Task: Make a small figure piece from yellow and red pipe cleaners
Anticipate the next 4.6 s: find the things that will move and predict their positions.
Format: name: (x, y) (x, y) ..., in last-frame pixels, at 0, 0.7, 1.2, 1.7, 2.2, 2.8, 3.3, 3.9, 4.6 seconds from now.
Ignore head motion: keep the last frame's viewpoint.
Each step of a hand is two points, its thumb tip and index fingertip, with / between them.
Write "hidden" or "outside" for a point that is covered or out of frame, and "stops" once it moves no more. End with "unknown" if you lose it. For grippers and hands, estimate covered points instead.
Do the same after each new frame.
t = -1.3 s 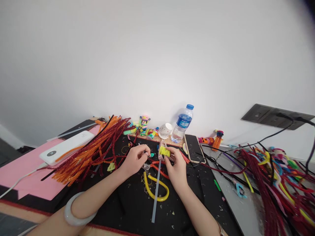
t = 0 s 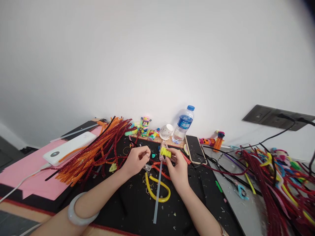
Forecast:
left hand: (148, 155)/(147, 160) (150, 152)/(153, 153) (152, 153)/(156, 149) (149, 152)/(153, 156) (145, 157)/(145, 162) (147, 160)/(147, 167) (152, 156)/(155, 158) (149, 154)/(154, 156) (149, 154)/(151, 152)

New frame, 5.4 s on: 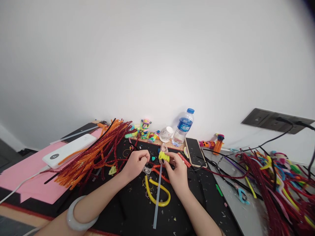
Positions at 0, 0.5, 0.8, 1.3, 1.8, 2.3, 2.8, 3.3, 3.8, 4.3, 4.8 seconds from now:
left hand: (145, 159)/(145, 164) (147, 158)/(143, 163) (148, 158)/(143, 163) (147, 158)/(141, 162) (150, 162)/(147, 160) (150, 158)/(153, 160) (150, 162)/(151, 165) (149, 164)/(152, 168) (146, 165)/(149, 169) (141, 161)/(143, 167) (143, 162)/(145, 168)

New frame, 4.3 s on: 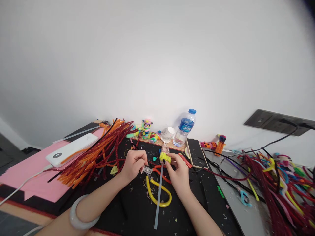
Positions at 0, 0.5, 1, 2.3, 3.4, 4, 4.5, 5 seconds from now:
left hand: (142, 162)/(145, 167) (144, 163)/(147, 168) (149, 162)/(153, 166) (154, 155)/(154, 155) (159, 162)/(160, 155) (158, 163)/(159, 157) (158, 161)/(161, 149) (160, 166)/(160, 149)

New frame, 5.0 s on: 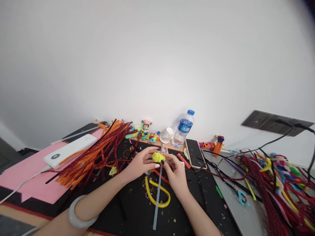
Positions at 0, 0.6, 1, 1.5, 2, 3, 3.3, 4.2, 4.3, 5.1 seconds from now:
yellow coiled pipe cleaner piece: (158, 157) (140, 142) (146, 150) (152, 155) (153, 164) (164, 156) (163, 156) (163, 156) (163, 156) (167, 156)
red glitter pipe cleaner: hidden hidden hidden hidden hidden hidden (136, 146) (137, 139) (137, 139) (134, 135)
left hand: (159, 166)/(159, 150) (145, 145)/(141, 139) (151, 154)/(149, 149) (157, 163)/(159, 155) (155, 170)/(159, 164) (142, 149)/(144, 144) (139, 148)/(138, 145) (138, 143)/(139, 142) (139, 143)/(139, 142) (134, 139)/(130, 133)
right hand: (165, 163)/(163, 156) (172, 159)/(168, 156) (171, 158)/(170, 163) (166, 162)/(165, 154) (165, 163)/(160, 162) (166, 163)/(165, 155) (165, 163)/(164, 155) (165, 163)/(164, 156) (165, 163)/(164, 155) (166, 162)/(167, 156)

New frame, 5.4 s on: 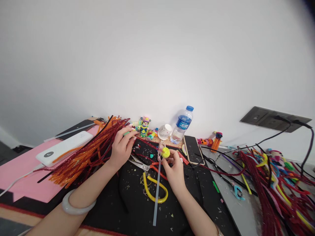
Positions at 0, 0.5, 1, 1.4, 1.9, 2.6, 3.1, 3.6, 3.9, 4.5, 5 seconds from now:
yellow coiled pipe cleaner piece: (165, 153) (160, 155) (152, 165) (151, 170) stops
red glitter pipe cleaner: (138, 136) (134, 133) (142, 138) (140, 138) (133, 134) (147, 151) (152, 141) (153, 141) (160, 132) (165, 155) (167, 155)
left hand: (133, 138)/(137, 132) (133, 138)/(137, 136) (141, 142)/(143, 144) (140, 141)/(142, 140) (126, 133)/(128, 132) (134, 136)/(137, 136) (132, 135)/(136, 137) (135, 136)/(138, 137) (137, 138)/(139, 136) (154, 157)/(157, 153) (148, 146)/(148, 149)
right hand: (164, 158)/(165, 152) (162, 161)/(161, 152) (156, 171)/(153, 163) (159, 177)/(154, 169) (162, 168)/(156, 159) (159, 163)/(157, 162) (164, 157)/(167, 151) (177, 151)/(175, 146) (171, 152)/(172, 149) (166, 154)/(165, 157) (169, 154)/(168, 158)

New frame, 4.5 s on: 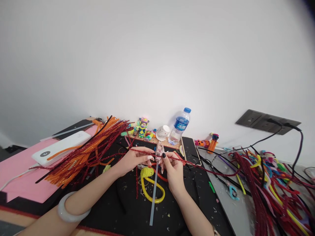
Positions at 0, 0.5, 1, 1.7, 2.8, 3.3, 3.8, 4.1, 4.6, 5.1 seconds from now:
red glitter pipe cleaner: (163, 155) (165, 155) (165, 153) (165, 154) (165, 153) (165, 154) (166, 164) (169, 162) (171, 161) (170, 158)
left hand: (151, 157)/(155, 154) (146, 146)/(146, 149) (138, 139)/(138, 142) (144, 144)/(144, 149) (139, 141)/(132, 145) (142, 143)/(141, 145) (149, 153)/(147, 157) (141, 141)/(143, 147) (134, 137)/(145, 141) (144, 145)/(148, 147)
right hand: (164, 155)/(163, 157) (166, 154)/(165, 159) (171, 152)/(171, 156) (168, 153)/(168, 157) (171, 153)/(171, 156) (168, 153)/(168, 156) (156, 162)/(156, 162) (161, 157)/(161, 159) (163, 156)/(162, 157) (165, 156)/(165, 155)

